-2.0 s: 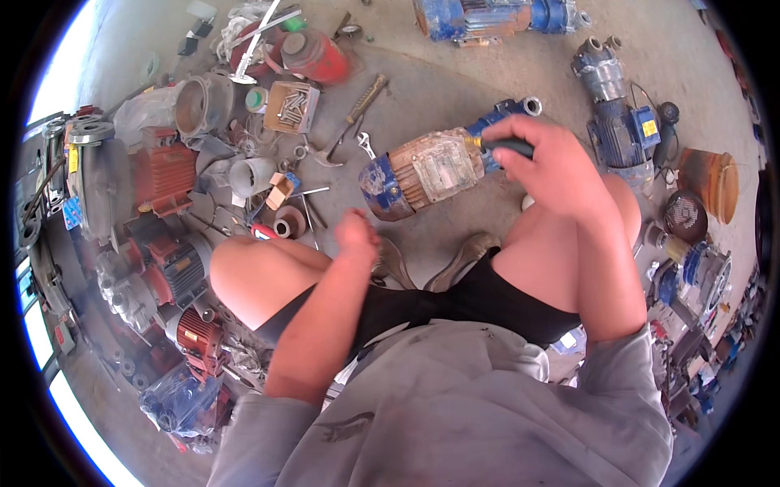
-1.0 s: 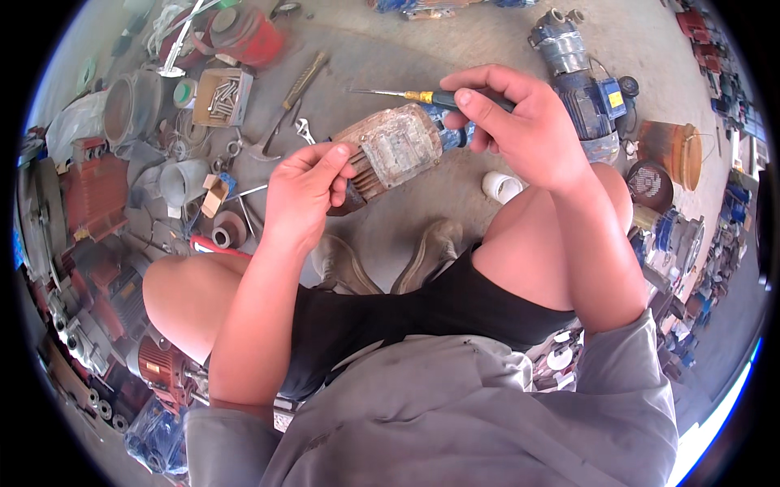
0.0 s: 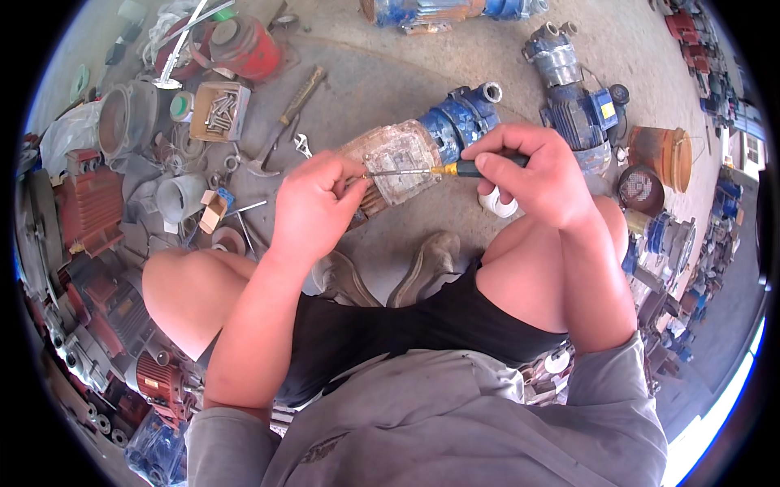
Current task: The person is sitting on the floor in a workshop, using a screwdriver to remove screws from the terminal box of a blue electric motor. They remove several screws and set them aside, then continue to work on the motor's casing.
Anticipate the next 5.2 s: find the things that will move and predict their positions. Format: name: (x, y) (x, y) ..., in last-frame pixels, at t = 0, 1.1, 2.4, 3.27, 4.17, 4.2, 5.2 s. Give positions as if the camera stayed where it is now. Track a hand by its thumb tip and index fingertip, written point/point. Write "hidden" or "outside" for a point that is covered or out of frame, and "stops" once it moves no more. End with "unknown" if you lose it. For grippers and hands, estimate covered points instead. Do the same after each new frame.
green and yellow screwdriver: (448, 169) (434, 200) (418, 224) (436, 212) (432, 212) (433, 212) (441, 210)
left hand: (357, 187)/(355, 178) (396, 207)/(388, 201) (406, 209)/(423, 234) (424, 203)/(441, 206) (428, 200)/(446, 203) stops
right hand: (485, 162)/(473, 160) (452, 211)/(447, 199) (431, 235)/(443, 221) (452, 224)/(468, 217) (434, 226)/(451, 214) (432, 224)/(451, 215) (448, 235)/(461, 221)

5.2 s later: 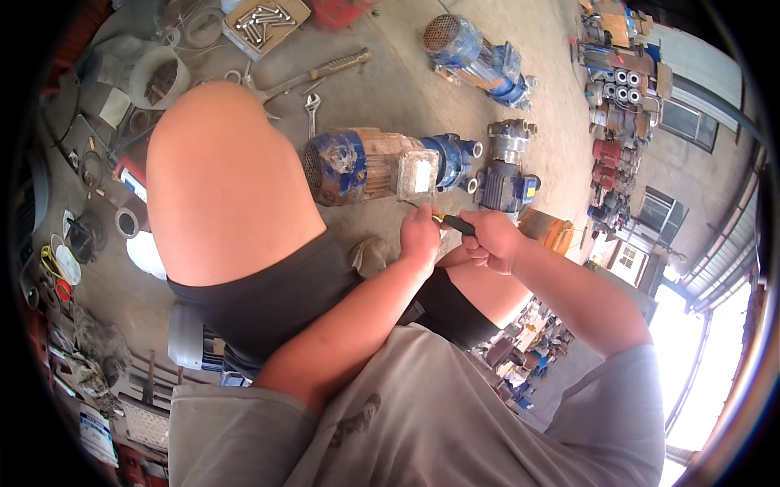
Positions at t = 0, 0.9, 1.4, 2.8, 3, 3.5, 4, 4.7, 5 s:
left hand: (425, 205)/(435, 212) (426, 209)/(435, 217) (418, 209)/(423, 218) (406, 202)/(413, 203) (405, 202)/(418, 204) (407, 200)/(409, 213) (415, 190)/(418, 201) (420, 198)/(413, 202) (409, 211)/(406, 216)
right hand: (455, 236)/(461, 230) (460, 240)/(465, 229) (450, 246)/(449, 232) (437, 238)/(434, 234) (431, 254)/(434, 243) (451, 231)/(459, 229) (448, 229)/(454, 226) (454, 237)/(458, 225) (447, 218)/(450, 224)

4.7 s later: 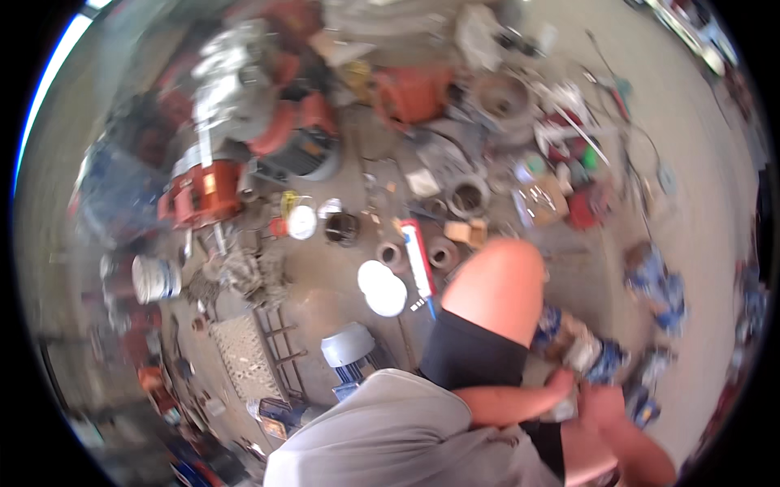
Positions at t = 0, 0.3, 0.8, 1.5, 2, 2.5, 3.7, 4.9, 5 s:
green and yellow screwdriver: (574, 381) (572, 380) (568, 378) (662, 366) (653, 376) (651, 391) (662, 355) hidden hidden
left hand: (572, 374)/(566, 376) (560, 379)/(556, 382) (567, 396)/(563, 394) (610, 356)/(612, 360) (632, 332)/(633, 331) (635, 333)/(634, 328) (609, 332)/(612, 325) (593, 324)/(603, 319) (604, 325)/(612, 319)
right hand: (582, 397)/(589, 391) (585, 382)/(584, 390) (576, 392)/(577, 393) (662, 381)/(656, 371) (657, 386)/(651, 380) (653, 401)/(653, 391) (653, 361)/(660, 353) (609, 333)/(612, 327) (603, 329)/(605, 326)

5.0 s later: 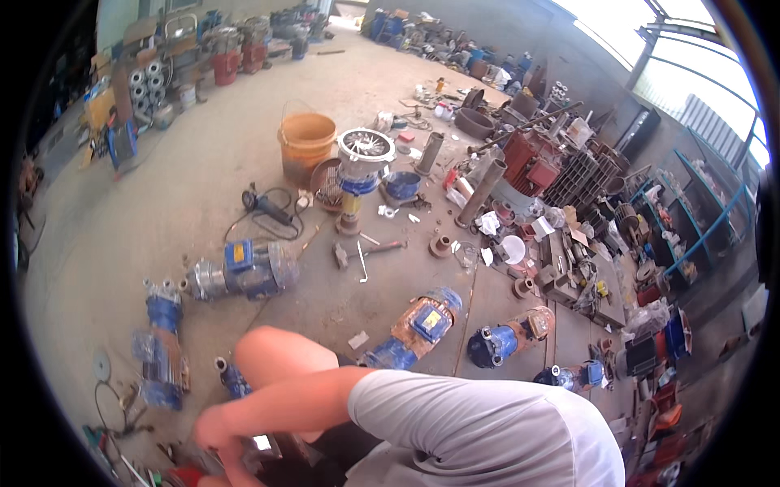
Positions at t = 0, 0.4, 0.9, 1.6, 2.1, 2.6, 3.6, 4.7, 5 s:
left hand: (225, 415)/(214, 406) (212, 379)/(205, 372) (211, 385)/(207, 381) (232, 411)/(237, 412) (237, 412)/(240, 411) (241, 405)/(242, 407) stops
right hand: (227, 449)/(223, 446) (225, 450)/(221, 440) (215, 445)/(213, 440) (221, 438)/(216, 433) (210, 439)/(209, 423) (213, 438)/(214, 425) (223, 440)/(216, 437) (228, 430)/(235, 427) (226, 433)/(229, 426)

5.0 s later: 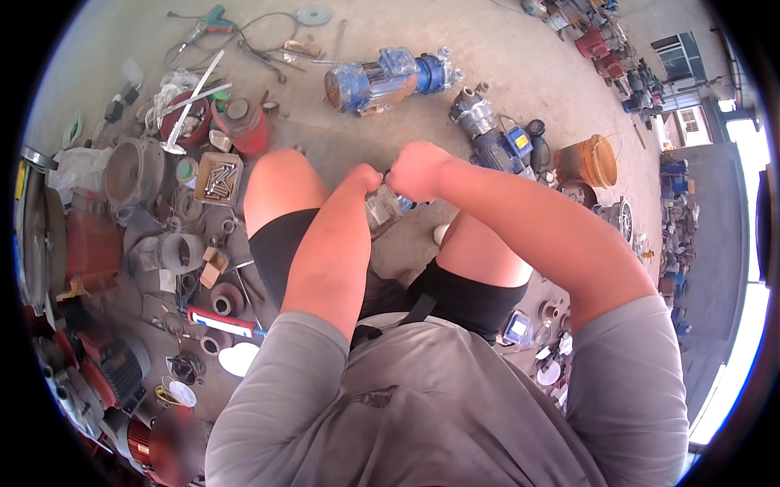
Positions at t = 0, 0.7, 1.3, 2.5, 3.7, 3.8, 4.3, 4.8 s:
green and yellow screwdriver: (384, 178) (378, 180) (380, 178) hidden (535, 247) (510, 271) (456, 242) (502, 250)
white plastic cup of screws: (440, 234) (440, 234) (440, 234) (440, 234) (440, 234) (440, 234) (444, 238) (499, 239)
left hand: (379, 180)/(372, 180) (368, 178)/(369, 181) (374, 180)/(374, 179) (390, 177)/(389, 177) (385, 203)/(359, 187) (369, 209)/(350, 190) (350, 214)/(347, 191) (355, 213)/(345, 192)
right hand: (407, 184)/(408, 185) (403, 189)/(408, 191) (402, 180)/(406, 188) (414, 175)/(416, 178) (529, 251)/(531, 248) (503, 262)/(499, 263) (452, 242)/(452, 246) (499, 243)/(496, 250)

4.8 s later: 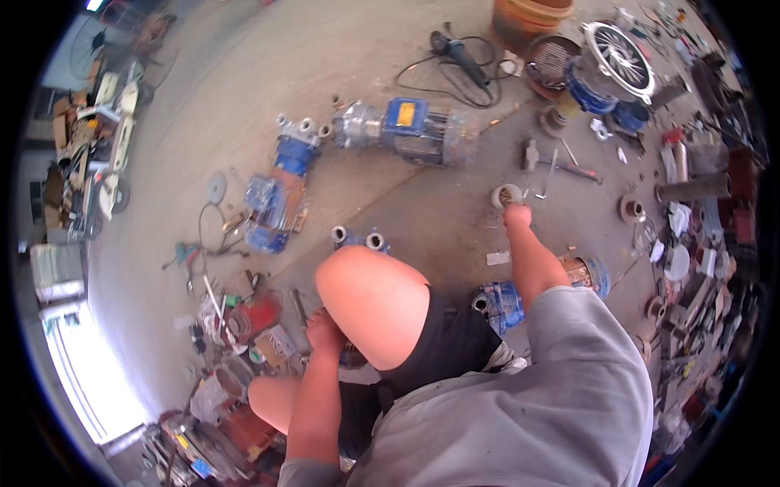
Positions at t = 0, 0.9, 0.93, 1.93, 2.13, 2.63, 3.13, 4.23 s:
green and yellow screwdriver: (523, 200) (490, 257) (491, 258) (494, 269) (494, 257) (503, 319) (525, 268) (443, 117)
small brass-colored screw: hidden hidden hidden (342, 176) (364, 162) (401, 119) (432, 86) (388, 121)
left hand: (340, 321)/(324, 313) (345, 321)/(322, 312) (343, 319)/(323, 311) (348, 156)/(366, 150) (383, 145)/(400, 149) (425, 148)/(444, 147) (422, 81)/(433, 88) (386, 123)/(390, 117)
right hand: (512, 199)/(518, 203) (488, 266)/(491, 257) (488, 265)/(491, 257) (489, 273)/(497, 268) (487, 265)/(497, 259) (492, 318)/(507, 316) (505, 296)/(533, 265) (484, 117)/(484, 107)

